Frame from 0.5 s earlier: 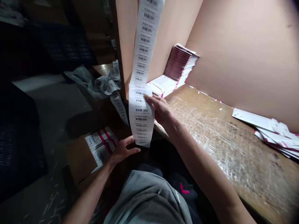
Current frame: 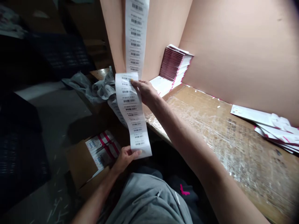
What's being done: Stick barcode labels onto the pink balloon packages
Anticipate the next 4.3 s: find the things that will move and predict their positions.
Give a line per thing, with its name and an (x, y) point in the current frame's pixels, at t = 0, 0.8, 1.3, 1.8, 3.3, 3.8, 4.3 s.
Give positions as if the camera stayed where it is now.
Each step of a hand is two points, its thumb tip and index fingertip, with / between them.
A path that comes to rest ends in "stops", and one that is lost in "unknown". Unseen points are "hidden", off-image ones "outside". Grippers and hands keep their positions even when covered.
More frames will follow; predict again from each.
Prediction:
long barcode label strip: (128, 84) (124, 110) (127, 103) (128, 103) (130, 109) stops
white barcode label: hidden hidden (149, 111) (148, 119) stops
left hand: (140, 154)/(140, 150) (136, 165)/(134, 171) (123, 155)/(125, 155) (130, 158)/(133, 165) (138, 164)/(138, 172) (138, 164)/(140, 169) (135, 159)/(137, 164)

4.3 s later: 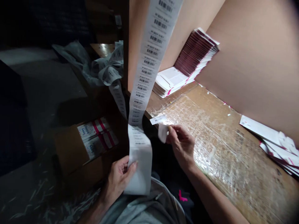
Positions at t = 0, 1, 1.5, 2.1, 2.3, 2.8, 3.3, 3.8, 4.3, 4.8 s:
white barcode label: (163, 133) (165, 125) stops
white barcode label: hidden (144, 154) (158, 141) (172, 129) (171, 131) (172, 133) stops
white barcode label: hidden hidden hidden hidden hidden (147, 148) (169, 144) (192, 138) (185, 134) (182, 142)
left hand: (139, 162)/(138, 166) (143, 169)/(146, 164) (145, 164)/(142, 172) (138, 158)/(139, 160) (139, 158)/(139, 159) (146, 164)/(147, 162) (147, 166)/(147, 166) (140, 160)/(139, 156) (142, 159)/(140, 154) (145, 166)/(144, 161)
right hand: (168, 130)/(165, 131) (150, 154)/(152, 141) (142, 158)/(143, 160) (172, 138)/(168, 135) (171, 140)/(167, 138) (155, 153)/(156, 140) (144, 158)/(142, 158) (197, 139)/(194, 135) (185, 146)/(178, 142) (175, 157)/(173, 145)

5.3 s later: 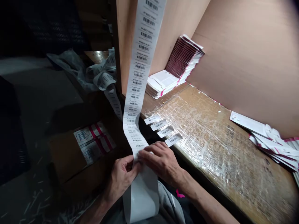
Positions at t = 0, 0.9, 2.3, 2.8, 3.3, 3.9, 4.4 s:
long barcode label strip: (132, 111) (138, 108) (138, 110) (130, 109) (136, 109) (143, 112) (134, 112)
white barcode label: hidden hidden hidden (154, 145) (192, 152) (191, 155) (191, 155)
left hand: (142, 162)/(142, 167) (138, 157)/(135, 154) (143, 168)/(140, 173) (141, 166)/(138, 166) (129, 153)/(124, 150) (139, 172)/(137, 166) (140, 174)/(138, 166)
right hand: (145, 159)/(142, 154) (187, 152)/(181, 149) (139, 163)/(138, 161) (166, 141)/(160, 143) (195, 163)/(190, 158) (165, 166)/(165, 150) (134, 165)/(135, 164)

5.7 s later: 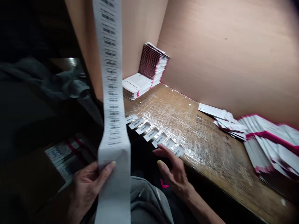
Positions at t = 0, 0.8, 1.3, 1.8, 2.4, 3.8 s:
white barcode label: (115, 143) (162, 152) (189, 156) (185, 158) stops
white barcode label: hidden hidden hidden hidden (121, 155) (210, 167)
left hand: (114, 165)/(111, 161) (124, 170)/(123, 170) unknown
right hand: (158, 160)/(155, 148) (118, 161)/(119, 162) (197, 165)/(192, 159) (191, 171)/(183, 165) (128, 163)/(134, 144) (187, 174)/(185, 162)

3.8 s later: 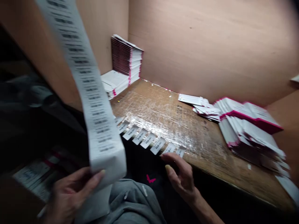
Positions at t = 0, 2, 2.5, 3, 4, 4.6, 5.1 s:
white barcode label: (180, 152) (180, 152) (185, 148) (151, 165) (126, 169) (126, 166) (129, 159)
white barcode label: hidden (183, 153) (190, 151) (157, 162) (136, 166) (134, 162) (170, 164)
right hand: (164, 166)/(160, 154) (194, 162)/(188, 157) (200, 157)/(195, 153) (169, 178)/(164, 169) (142, 161)/(142, 149) (143, 166)/(138, 162) (180, 164)/(179, 160)

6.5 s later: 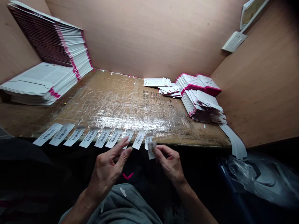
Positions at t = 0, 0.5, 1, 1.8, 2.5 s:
white barcode label: (152, 150) (159, 142) (158, 140) (154, 147) (154, 147)
right hand: (154, 149)/(152, 151) (158, 141)/(159, 148) (157, 140)/(161, 147) unknown

